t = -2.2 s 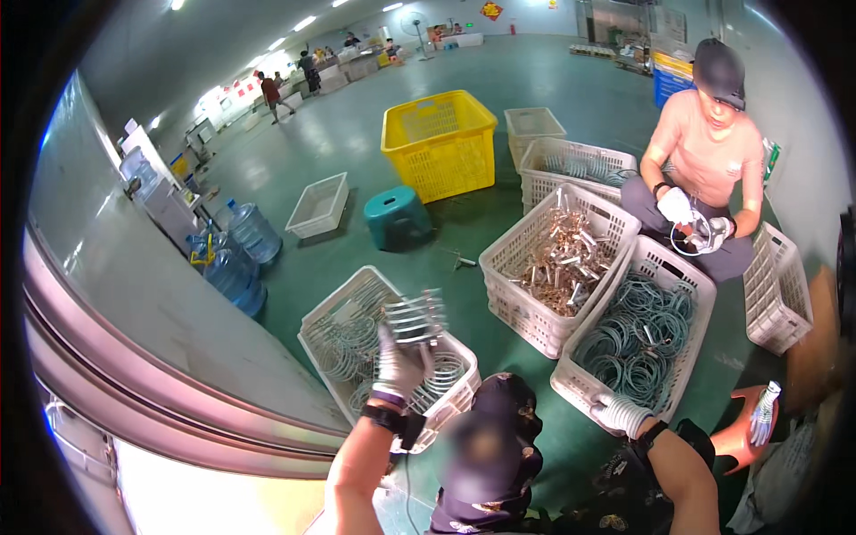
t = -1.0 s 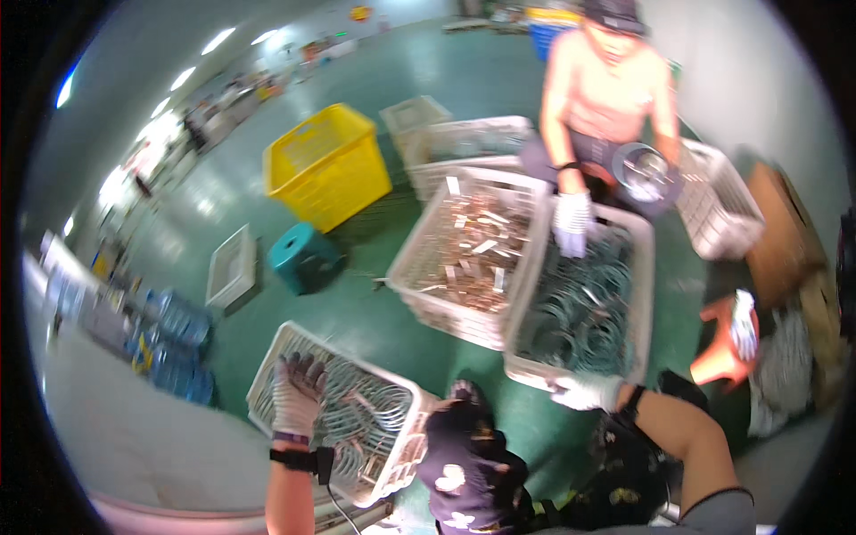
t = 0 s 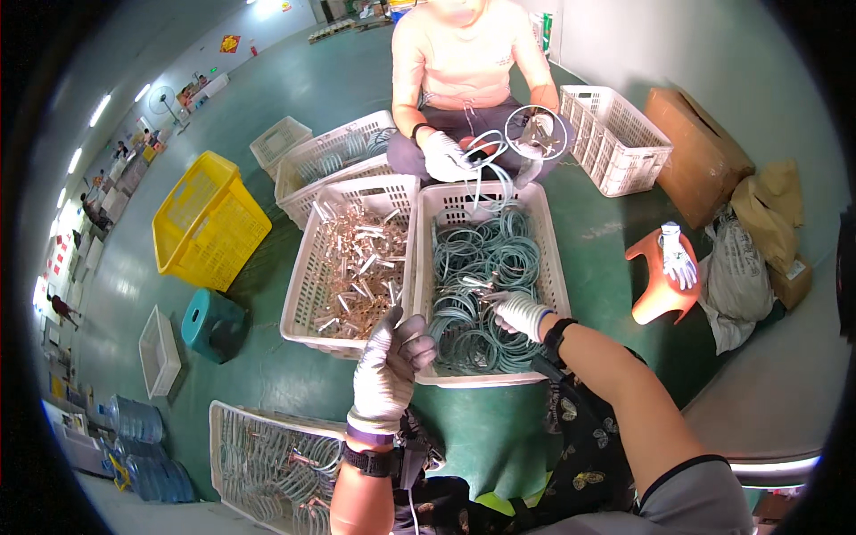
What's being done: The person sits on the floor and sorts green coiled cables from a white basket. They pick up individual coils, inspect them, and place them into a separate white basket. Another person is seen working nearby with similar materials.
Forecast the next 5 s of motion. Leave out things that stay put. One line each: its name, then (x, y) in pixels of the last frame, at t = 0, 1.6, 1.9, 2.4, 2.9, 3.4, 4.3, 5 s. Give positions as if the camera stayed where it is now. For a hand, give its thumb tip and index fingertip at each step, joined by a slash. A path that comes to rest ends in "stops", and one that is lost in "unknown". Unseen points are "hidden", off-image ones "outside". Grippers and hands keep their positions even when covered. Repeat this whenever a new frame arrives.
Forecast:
three-pronged metal holder: (479, 288) (485, 297) (481, 321) (472, 329) (466, 304) (500, 362) (467, 335) (457, 316)
left hand: (381, 328)/(401, 312) (464, 310)/(468, 297) (480, 323)/(483, 300) (467, 315)/(461, 287) (457, 308)/(461, 287) (518, 367)/(525, 362) (451, 339)/(463, 309) (437, 320)/(434, 286)
right hand: (495, 306)/(486, 307) (510, 287)/(498, 287) (511, 289)/(493, 303) (492, 325)/(472, 336) (493, 368)/(470, 362) (508, 332)/(488, 331) (531, 349)/(535, 349) (525, 340)/(528, 337)

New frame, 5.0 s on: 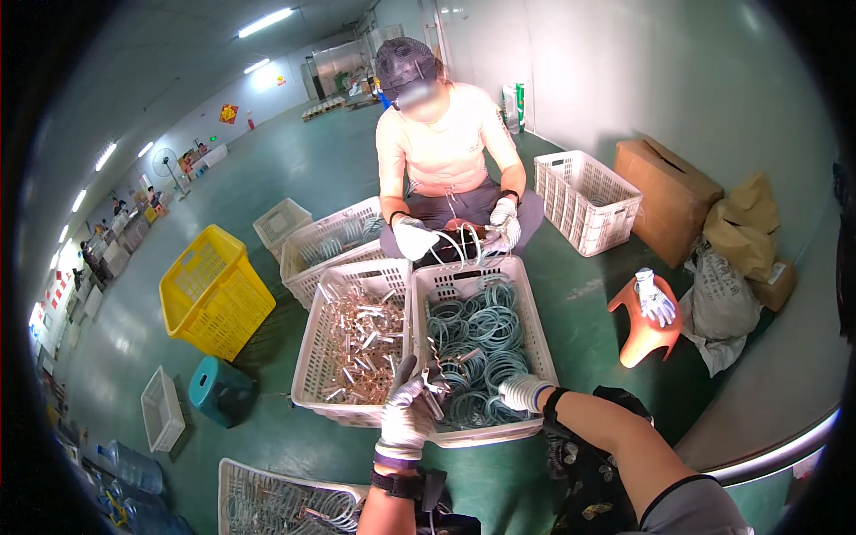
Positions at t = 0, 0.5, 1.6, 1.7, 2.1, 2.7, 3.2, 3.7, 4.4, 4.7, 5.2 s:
three-pronged metal holder: (436, 381) (423, 386) (464, 372) (462, 373) (442, 373) (461, 395) (468, 404) (458, 398) (449, 392) (440, 388) (428, 396)
pale green ring: hidden (483, 367) (483, 337) (482, 337) (497, 347) (467, 369) (472, 362) (456, 382) (454, 380) (446, 381) (422, 387)
left hand: (419, 383)/(414, 358) (404, 380)/(401, 360) (449, 367)/(455, 344) (445, 367)/(450, 344) (425, 377)/(409, 356) (455, 387)/(455, 365) (433, 381)/(460, 369) (449, 384)/(434, 367) (440, 390)/(426, 362) (432, 389)/(429, 371) (407, 388)/(398, 366)
right hand: (504, 399)/(507, 396) (491, 357)/(491, 353) (499, 336)/(497, 330) (500, 334)/(497, 329) (502, 332)/(493, 322) (479, 361)/(471, 359) (477, 359)/(467, 357) (476, 368)/(471, 364) (472, 367)/(463, 381) (472, 381)/(460, 389) (496, 384)/(501, 379)

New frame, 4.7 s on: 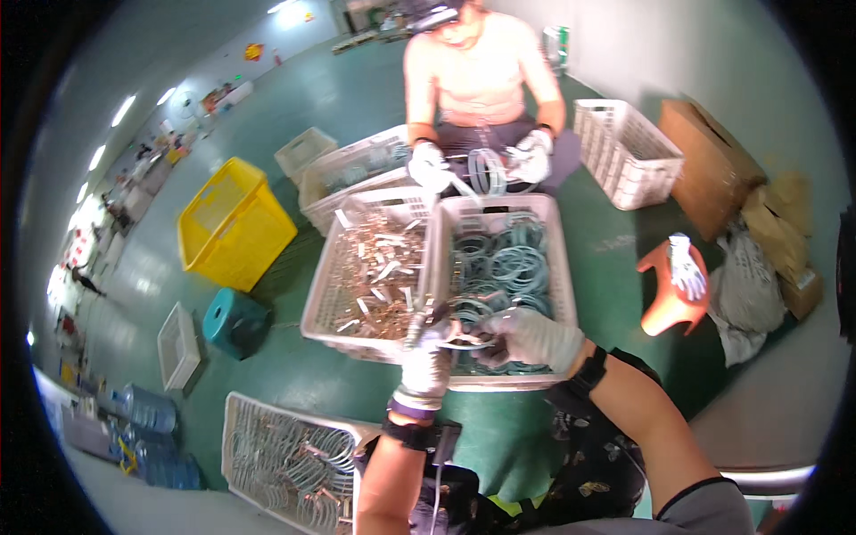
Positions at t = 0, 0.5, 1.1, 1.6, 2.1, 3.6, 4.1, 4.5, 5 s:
three-pronged metal holder: (456, 330) (443, 338) (442, 329) (460, 322) (466, 320) (433, 324) (478, 338) (481, 346) (469, 351)
pale green ring: (464, 324) (437, 327) (434, 321) (459, 317) (465, 314) (434, 318) (479, 334) (484, 343) (473, 351)
pale green ring: hidden hidden hidden hidden (507, 273) (535, 244) (489, 295) (491, 309) (476, 324)
left hand: (448, 330)/(447, 309) (421, 326)/(414, 301) (410, 322)/(404, 295) (435, 316)/(431, 289) (432, 307)/(448, 288) (366, 319)/(421, 295) (435, 314)/(465, 295) (445, 316)/(470, 303) (441, 321)/(464, 311)
right hand: (493, 327)/(478, 334) (517, 331)/(523, 327) (511, 307)/(510, 309) (517, 281)/(517, 279) (504, 292)/(502, 287) (533, 258)/(527, 250) (502, 291)/(488, 284) (500, 294)/(489, 289) (495, 309)/(489, 303)

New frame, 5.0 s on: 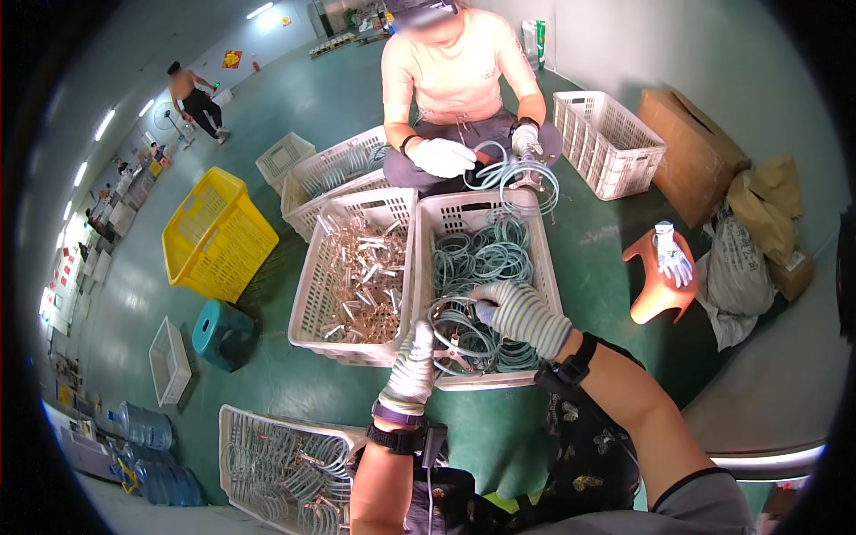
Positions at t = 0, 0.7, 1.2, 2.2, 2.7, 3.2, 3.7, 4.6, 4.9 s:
three-pronged metal holder: (453, 350) (448, 340) (443, 338) (421, 335) (451, 322) (436, 320) (443, 323) (417, 312) (411, 312)
pale green ring: (457, 350) (451, 342) (446, 336) (418, 331) (449, 319) (437, 317) (444, 319) (418, 307) (411, 309)
pale green ring: (459, 322) (451, 322) (445, 323) (413, 316) (446, 304) (434, 300) (442, 305) (416, 293) (410, 295)
left hand: (423, 322)/(446, 311) (417, 320)/(439, 303) (399, 316)/(427, 302) (359, 323)/(402, 303) (378, 303)/(450, 284) (365, 307)/(434, 282) (364, 314)/(440, 287) (349, 306)/(398, 279) (343, 314)/(389, 277)
right hand: (477, 306)/(471, 300) (474, 313)/(464, 310) (471, 310)/(464, 311) (494, 315)/(500, 311) (490, 296)/(481, 288) (475, 289)/(460, 279) (489, 262)/(482, 246) (502, 257)/(489, 242) (506, 255)/(494, 242)

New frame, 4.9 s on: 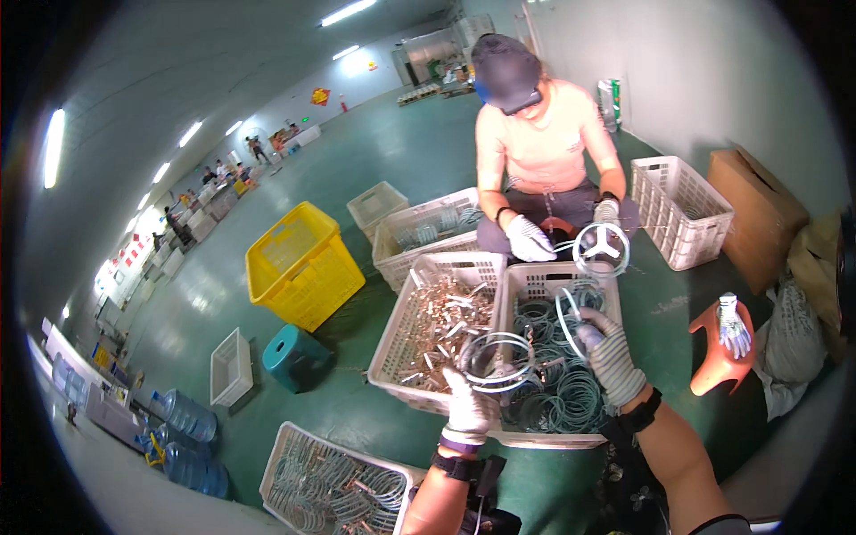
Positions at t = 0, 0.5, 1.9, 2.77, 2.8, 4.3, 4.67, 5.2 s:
three-pronged metal holder: (496, 372) (523, 384) (524, 403) (517, 397) (517, 397) (488, 388) (494, 384) (494, 383)
pale green ring: (496, 369) (528, 385) (526, 407) (519, 399) (519, 399) (491, 386) stops
pale green ring: (498, 357) (535, 370) (529, 397) (522, 390) (521, 390) (491, 375) stops
pale green ring: (571, 324) (547, 344) (529, 382) (525, 379) (524, 379) (491, 364) (495, 362) (499, 363)
left hand: (438, 367)/(480, 339) (481, 364)/(505, 344) (499, 384)/(518, 372) (481, 372)/(507, 365) (482, 372)/(508, 365) (447, 371)/(481, 357) (441, 373)/(479, 360) (437, 368)/(484, 355)
right hand: (583, 329)/(574, 317) (568, 335)/(559, 317) (546, 370)/(540, 367) (544, 381)/(536, 370) (545, 381)/(536, 370) (563, 377)/(563, 372) (552, 364)/(553, 358) (568, 335)/(562, 334)

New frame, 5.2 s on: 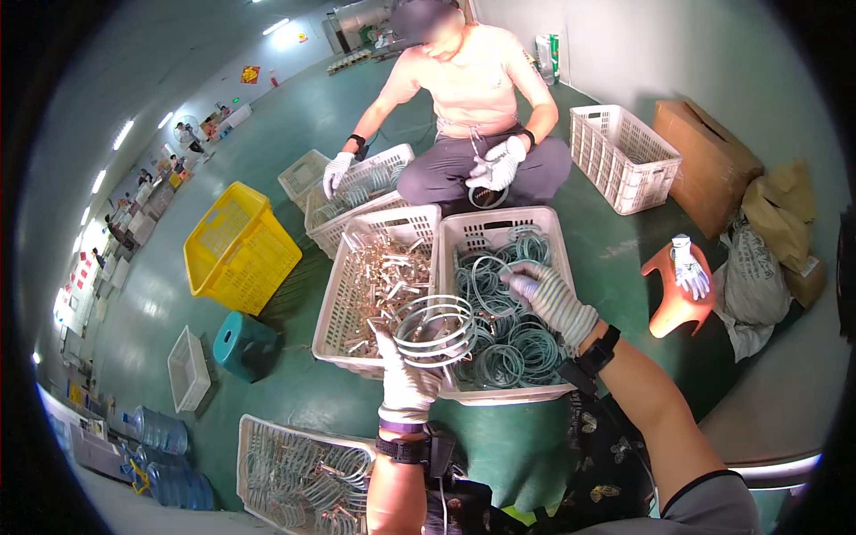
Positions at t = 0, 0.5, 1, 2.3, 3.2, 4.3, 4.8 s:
three-pronged metal holder: (435, 342) (450, 356) (473, 360) (479, 350) (472, 350) (439, 355) (468, 347)
pale green ring: (435, 342) (450, 356) (478, 358) (479, 355) (470, 353) (438, 354) (470, 355)
pale green ring: (435, 330) (450, 344) (483, 348) (481, 344) (473, 341) (435, 340) (471, 346)
pale green ring: (436, 320) (450, 333) (487, 339) (483, 334) (477, 329) (432, 327) (471, 336)
pale green ring: (498, 285) (506, 317) (544, 255) (486, 325) (480, 317) (429, 316) (472, 325)
pale green ring: hidden hidden hidden hidden hidden (488, 302) (496, 281)
left hand: (369, 332)/(420, 313) (380, 337)/(448, 317) (441, 343)/(460, 323) (452, 339)/(454, 316) (425, 335)/(445, 318) (372, 341)/(431, 319) (406, 334)/(465, 316)
right hand: (509, 281)/(503, 281) (507, 327)/(497, 319) (545, 263)/(535, 252) (515, 323)/(503, 311) (529, 306)/(527, 306) (505, 296)/(499, 285) (521, 284)/(515, 270)

